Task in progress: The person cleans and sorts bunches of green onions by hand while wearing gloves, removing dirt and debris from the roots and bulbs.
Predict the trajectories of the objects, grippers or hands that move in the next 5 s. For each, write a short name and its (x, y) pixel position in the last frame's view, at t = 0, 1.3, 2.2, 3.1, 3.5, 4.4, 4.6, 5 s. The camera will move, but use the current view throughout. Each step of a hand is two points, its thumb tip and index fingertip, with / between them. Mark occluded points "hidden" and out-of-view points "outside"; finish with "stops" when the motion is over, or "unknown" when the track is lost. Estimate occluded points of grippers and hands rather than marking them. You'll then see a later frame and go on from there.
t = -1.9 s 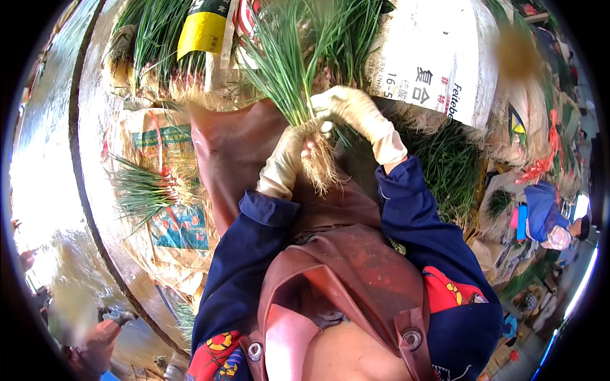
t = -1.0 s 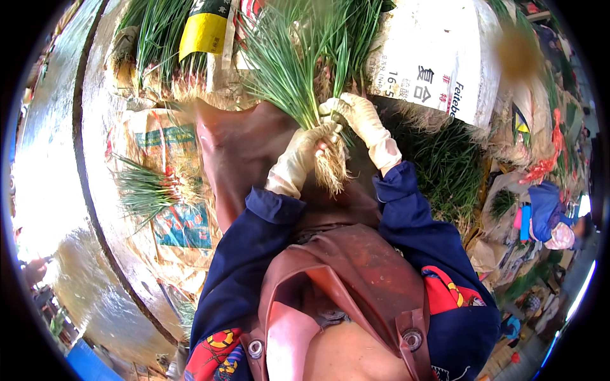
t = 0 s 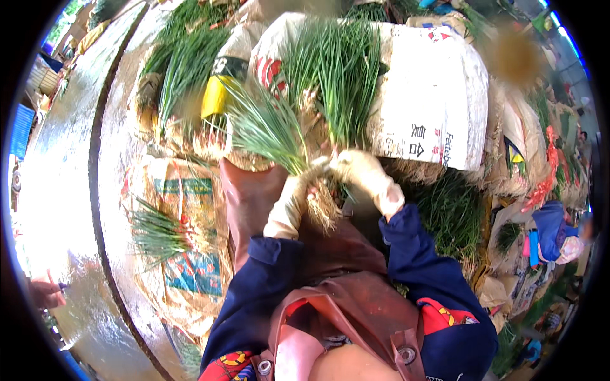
bunch of green onions: (292, 157) (295, 155) (297, 160) (305, 167) (298, 163) (300, 166) stops
left hand: (321, 167)/(325, 161) (325, 171)/(325, 177) (324, 175)/(330, 168) (326, 187)/(330, 181) (319, 171)/(323, 169) (327, 180)/(327, 178) (330, 184)/(332, 179) (315, 179)/(322, 163)
right hand: (335, 166)/(339, 164) (325, 182)/(327, 177) (358, 168)/(348, 159) (394, 174)/(402, 174) (344, 141)/(352, 144) (324, 163)/(323, 168) (332, 161)/(331, 164) (394, 190)/(405, 181)

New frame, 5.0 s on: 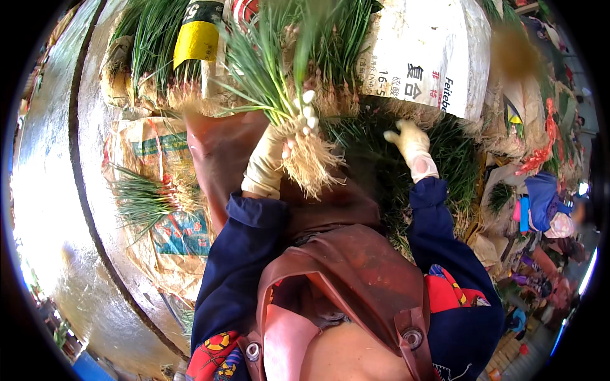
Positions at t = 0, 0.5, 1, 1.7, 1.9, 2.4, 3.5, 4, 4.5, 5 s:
bunch of green onions: (284, 107) (276, 104) (283, 104) (306, 106) (307, 106) (304, 108) (270, 90) (260, 81) (280, 92) (289, 98)
left hand: (299, 117)/(307, 100) (301, 113)/(305, 106) (306, 117)/(313, 111) (331, 125)/(332, 124) (325, 128)/(328, 123) (317, 124)/(323, 123) (278, 106)/(275, 92) (294, 91)/(300, 88) (313, 106)/(320, 107) (333, 124)/(330, 127)
right hand: (387, 133)/(400, 124) (409, 72)/(398, 81) (343, 108)/(351, 113) (344, 97)/(343, 103) (364, 128)/(378, 128) (347, 108)/(336, 103) (386, 102)/(394, 106) (324, 58)/(329, 64) (308, 80)/(310, 85) (381, 90)/(390, 83)

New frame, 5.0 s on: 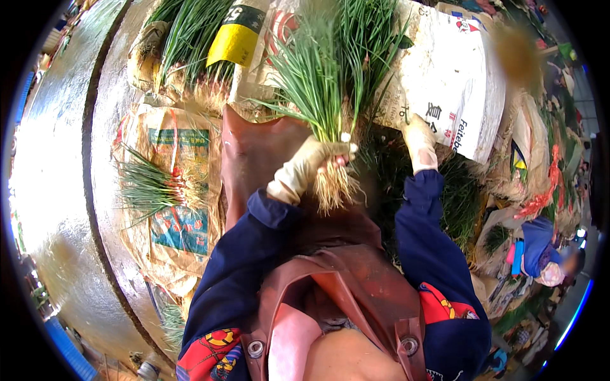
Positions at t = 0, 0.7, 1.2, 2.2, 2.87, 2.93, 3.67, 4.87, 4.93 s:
bunch of green onions: (324, 119) (354, 165) (387, 214) (152, 193) (163, 188) stops
loose pile of green onions: (364, 59) (364, 59) (364, 59) (364, 59) (364, 59) (364, 59) (336, 29) (380, 53) (382, 52)
left hand: (355, 149)/(351, 152) (345, 207)/(345, 194) (364, 238)/(363, 221) (159, 184)/(161, 178) (171, 149)/(169, 143) (186, 118)/(184, 109) (317, 101)/(313, 93) (323, 82)/(322, 73) (324, 84)/(323, 75)
right hand: (400, 124)/(409, 118) (521, 107)/(514, 92) (370, 162)/(355, 142) (404, 128)/(395, 123) (364, 134)/(391, 120) (354, 124)/(386, 114) (369, 61)/(386, 50) (444, 43)/(450, 43) (440, 47)/(445, 47)

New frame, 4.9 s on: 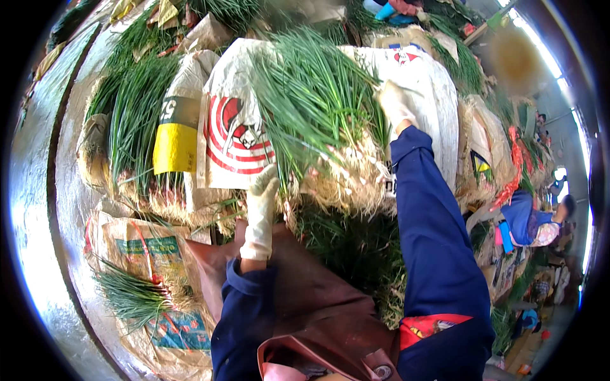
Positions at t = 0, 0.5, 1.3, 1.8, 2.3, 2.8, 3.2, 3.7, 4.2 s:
small bunch of green onions: hidden hidden (324, 219) (295, 234) (319, 233) (299, 259) (243, 229) (283, 201) (275, 218)
loose pile of green onions: (326, 124) (328, 137) (318, 176) stops
left hand: (276, 177)/(272, 165) (346, 166)/(348, 166) (338, 237)/(340, 237) (319, 235)/(324, 223) (337, 237)/(342, 232) (310, 272)/(316, 263) (261, 223)/(264, 201) (310, 201)/(317, 199) (298, 225)/(307, 211)
right hand: (380, 92)/(386, 89) (365, 172)/(369, 162) (329, 216)/(325, 210) (372, 199)/(378, 196) (336, 214)/(326, 217) (359, 228)/(364, 223) (329, 132)/(336, 128) (323, 200)/(324, 199) (298, 193)/(289, 195)

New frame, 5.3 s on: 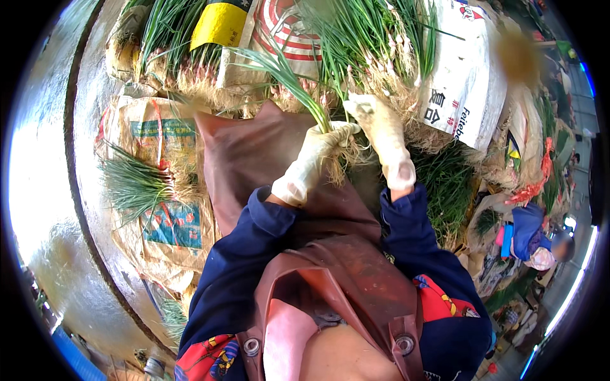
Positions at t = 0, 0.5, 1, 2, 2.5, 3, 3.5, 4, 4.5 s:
small bunch of green onions: (318, 116) (316, 126) (288, 135) (305, 86) (301, 109) (301, 119) (263, 111) (298, 107) (301, 115)
left hand: (350, 129)/(353, 128) (339, 137)/(347, 136) (298, 149)/(300, 152) (332, 93)/(335, 97) (323, 116)/(330, 113) (313, 133)/(322, 131) (286, 110)/(287, 103) (320, 117)/(323, 117) (325, 129)/(325, 127)
right hand: (353, 104)/(355, 105) (371, 93)/(362, 96) (362, 120)/(363, 123) (337, 112)/(336, 112) (328, 86)/(310, 95) (344, 113)/(346, 117) (310, 109)/(315, 109) (338, 99)/(327, 104) (320, 103)/(323, 103)

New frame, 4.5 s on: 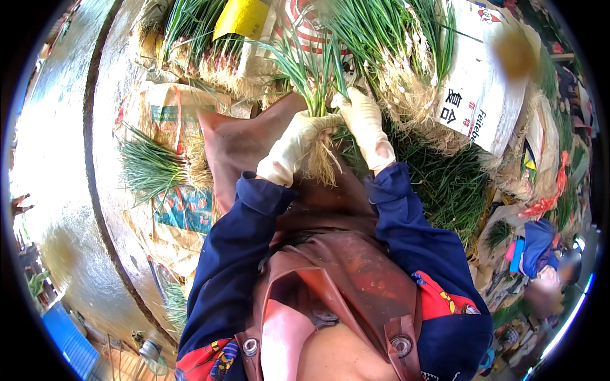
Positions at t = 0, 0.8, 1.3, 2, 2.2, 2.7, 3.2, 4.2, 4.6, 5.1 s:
small bunch of green onions: (316, 105) (274, 96) (305, 106) (329, 108) (330, 108) (327, 117) (323, 130) (303, 106) (323, 103) (314, 104)
left hand: (340, 121)/(340, 119) (286, 104)/(296, 100) (321, 114)/(335, 108) (351, 117)/(358, 115) (349, 120)/(355, 118) (344, 131)/(355, 128) (333, 143)/(348, 135) (325, 109)/(336, 103) (342, 108)/(351, 108) (333, 112)/(344, 107)
right hand: (337, 95)/(340, 96) (351, 142)/(359, 142) (410, 108)/(410, 107) (358, 134)/(365, 133) (358, 110)/(361, 118) (358, 99)/(351, 105) (365, 124)/(371, 124) (368, 73)/(372, 76) (361, 103)/(361, 102) (342, 72)/(337, 78)

